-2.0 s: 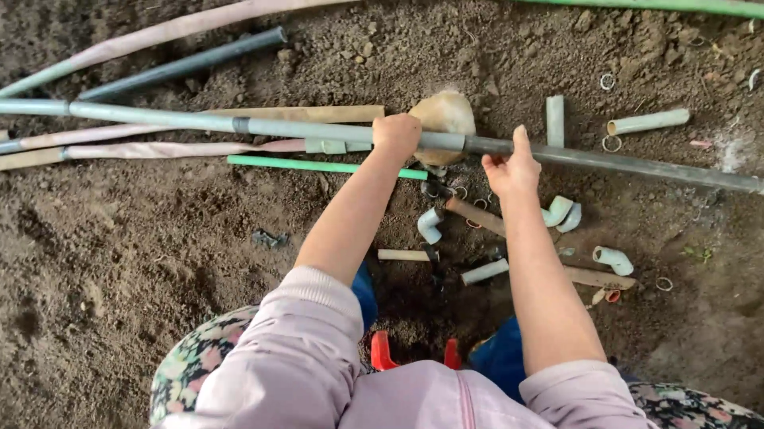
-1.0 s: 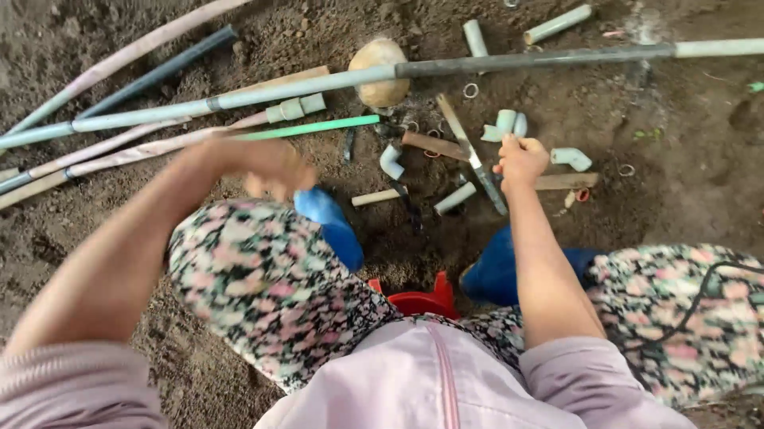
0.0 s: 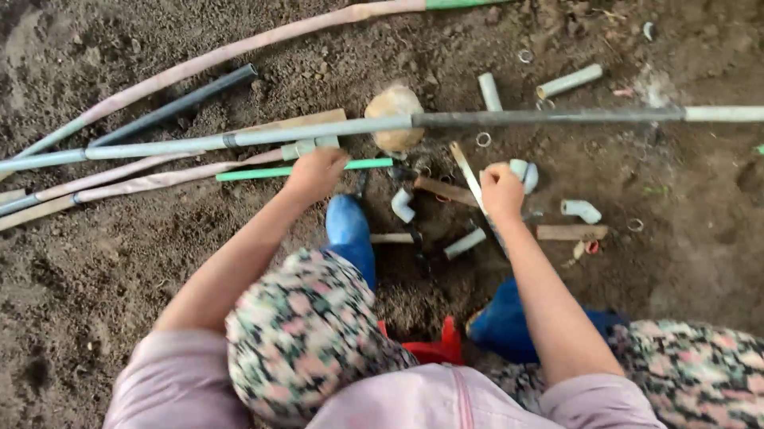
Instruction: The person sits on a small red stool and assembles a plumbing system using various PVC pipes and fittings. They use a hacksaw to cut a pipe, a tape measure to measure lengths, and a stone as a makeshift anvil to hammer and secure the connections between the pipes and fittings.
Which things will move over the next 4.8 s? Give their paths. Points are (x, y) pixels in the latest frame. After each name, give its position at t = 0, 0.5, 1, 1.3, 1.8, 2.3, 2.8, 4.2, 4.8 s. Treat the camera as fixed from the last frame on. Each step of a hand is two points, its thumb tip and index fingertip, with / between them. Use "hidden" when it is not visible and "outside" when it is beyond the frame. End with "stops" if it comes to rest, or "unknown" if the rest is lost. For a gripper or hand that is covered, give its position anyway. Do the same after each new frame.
left hand: (354, 170)/(348, 167) (373, 126)/(356, 127) (375, 119)/(361, 118) (320, 33)/(305, 36) (209, 48)/(185, 49) (363, 103)/(357, 96) (406, 126)/(400, 117) (407, 135)/(400, 123) (401, 131)/(399, 115)
right hand: (485, 175)/(486, 175) (441, 123)/(447, 110) (423, 124)/(426, 107) (246, 190)/(259, 149) (178, 356)/(220, 337) (283, 267)/(279, 251) (436, 130)/(436, 114) (451, 126)/(449, 121) (451, 123)/(445, 113)

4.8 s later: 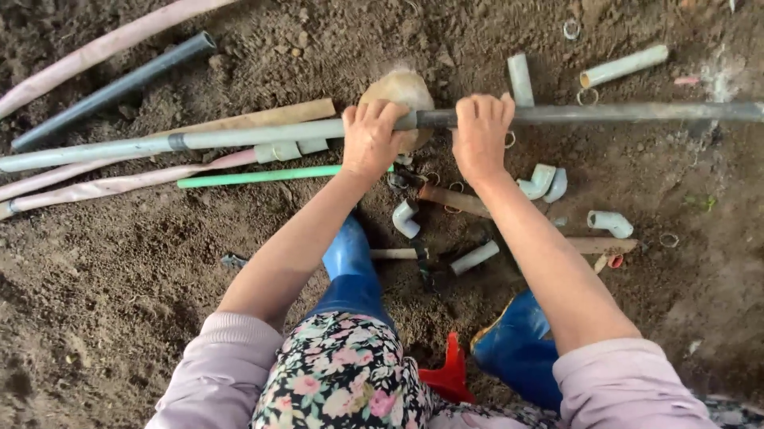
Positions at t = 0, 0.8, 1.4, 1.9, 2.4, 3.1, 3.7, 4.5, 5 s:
hacksaw blade with taped handle: (502, 215) (502, 215) (535, 180) (578, 188) stops
strip of used black tape: (359, 189) (359, 189) (359, 189) (360, 184) (367, 175) (408, 180) (400, 198) (372, 195) (427, 182)
left hand: (405, 132)/(404, 114) (384, 193)/(378, 184) (368, 205)/(366, 203) (371, 202)/(354, 194) (364, 194)/(356, 194) (399, 212)/(405, 215) (384, 150)/(390, 154) (364, 163)/(369, 170) (390, 210)/(378, 195)
right hand: (468, 122)/(463, 114) (548, 213)/(552, 214) (534, 226)/(549, 217) (413, 212)/(415, 209) (399, 209)/(399, 204) (400, 195)/(398, 204) (406, 211)/(406, 213) (392, 225)/(390, 227) (444, 211)/(447, 208)

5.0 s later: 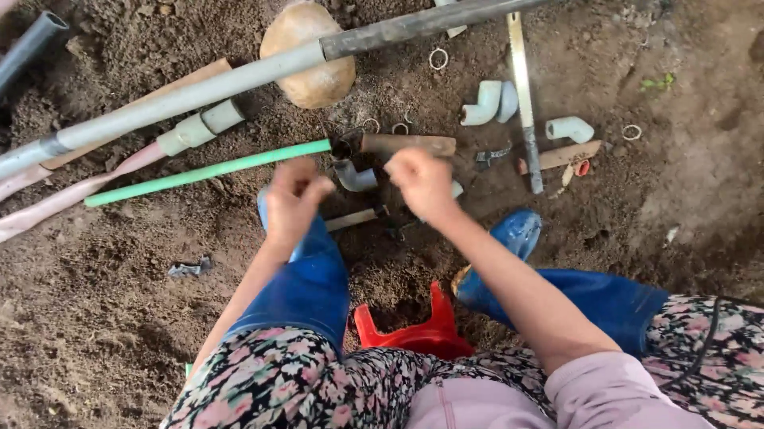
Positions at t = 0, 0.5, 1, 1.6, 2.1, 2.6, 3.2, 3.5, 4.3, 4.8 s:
grey PVC elbow fitting: (353, 178) (353, 178) (353, 178) (445, 102) (458, 113) stops
short thin beige pipe piece: (353, 219) (353, 224) (442, 134) stops
short grey PVC pipe piece: (451, 193) (451, 193) (451, 193) (451, 193) (444, 189) (426, 163) (418, 182) (418, 182) (417, 166) (404, 177)
strip of used black tape: (362, 136) (417, 104) stops
left hand: (328, 180)/(312, 167) (312, 184)/(311, 181) (304, 185)/(304, 183) stops
right hand: (390, 167)/(392, 163) (384, 232)/(375, 210) (414, 172)/(418, 162) (429, 175)/(444, 147) (451, 200)/(459, 180) (435, 169)/(444, 153) (480, 139)/(485, 109) (477, 120)/(489, 100) (411, 182)/(421, 166) (401, 190)/(412, 168)

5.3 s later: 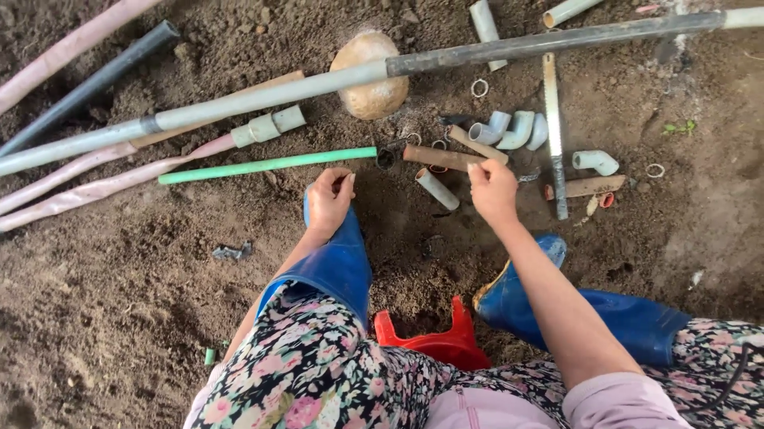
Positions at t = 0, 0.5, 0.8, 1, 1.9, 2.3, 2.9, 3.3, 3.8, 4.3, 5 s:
hacksaw blade with taped handle: (555, 136) (556, 127) (550, 123) (554, 127) (591, 171) stops
roll of black tape: hidden hidden hidden hidden hidden (574, 341) (574, 341) (574, 341) (574, 341) (598, 337) (595, 247)
left hand: (349, 176)/(348, 176) (351, 178)/(350, 176) (354, 178)/(351, 176) (356, 154)/(356, 150) (354, 171)/(346, 140) (437, 189)/(446, 119) (415, 224)/(412, 173) (409, 224)/(402, 173) (407, 229)/(401, 176) (417, 233)/(407, 178) (425, 236)/(410, 187)
right hand: (474, 168)/(475, 173) (550, 188)/(570, 186) (536, 191)/(551, 185) (518, 188)/(528, 196) unknown

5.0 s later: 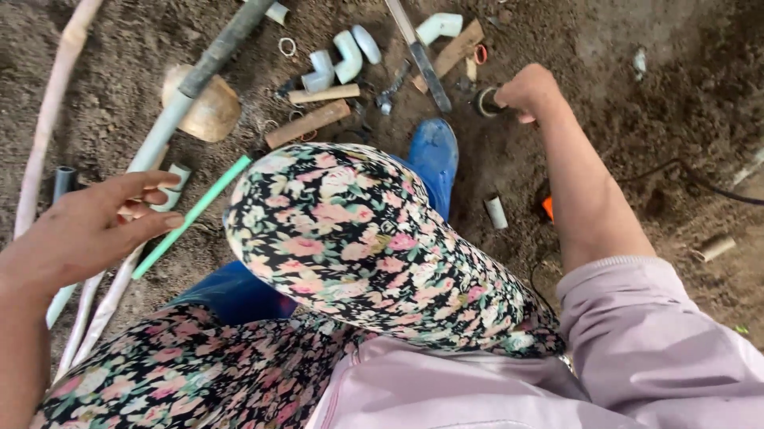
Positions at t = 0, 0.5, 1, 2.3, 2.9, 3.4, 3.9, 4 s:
roll of black tape: (489, 102) (457, 49) (457, 49) hidden hidden (176, 32) (164, 41) (162, 38)
orange tape measure: (550, 207) (550, 207) (546, 183) (583, 42) hidden hidden hidden hidden
left hand: (185, 217)/(179, 183) (196, 220)/(191, 182) (192, 219)/(187, 184) (213, 211)/(213, 176) unknown
right hand: (502, 97)/(516, 99) (542, 174)/(562, 165) (538, 196)/(555, 166) outside unknown

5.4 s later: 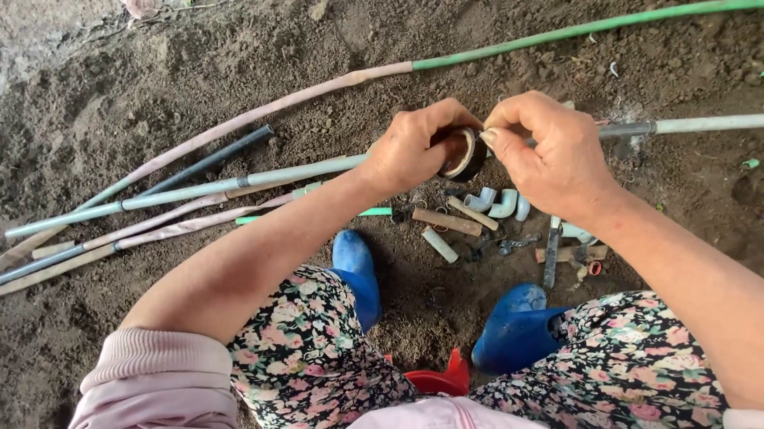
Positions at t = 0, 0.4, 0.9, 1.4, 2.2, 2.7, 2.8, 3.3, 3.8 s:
roll of black tape: (463, 155) (469, 164) (467, 165) (465, 143) (466, 158) (471, 154) (466, 149) (406, 139) (352, 193)
left hand: (450, 141)/(476, 126) (468, 151)/(480, 141) (459, 155)/(477, 134) (494, 149)/(496, 111) (497, 163)/(488, 120) (500, 170)/(494, 81) (499, 166)/(485, 88) (421, 126)/(427, 128) (334, 163)/(336, 168)
right hand: (492, 132)/(490, 139) (499, 128)/(497, 134) (499, 130)/(495, 132) (493, 127)/(498, 130) (506, 101)/(506, 110) (520, 76)/(523, 88) (505, 91)/(507, 100) (438, 119)/(434, 119) (413, 160)/(415, 141)

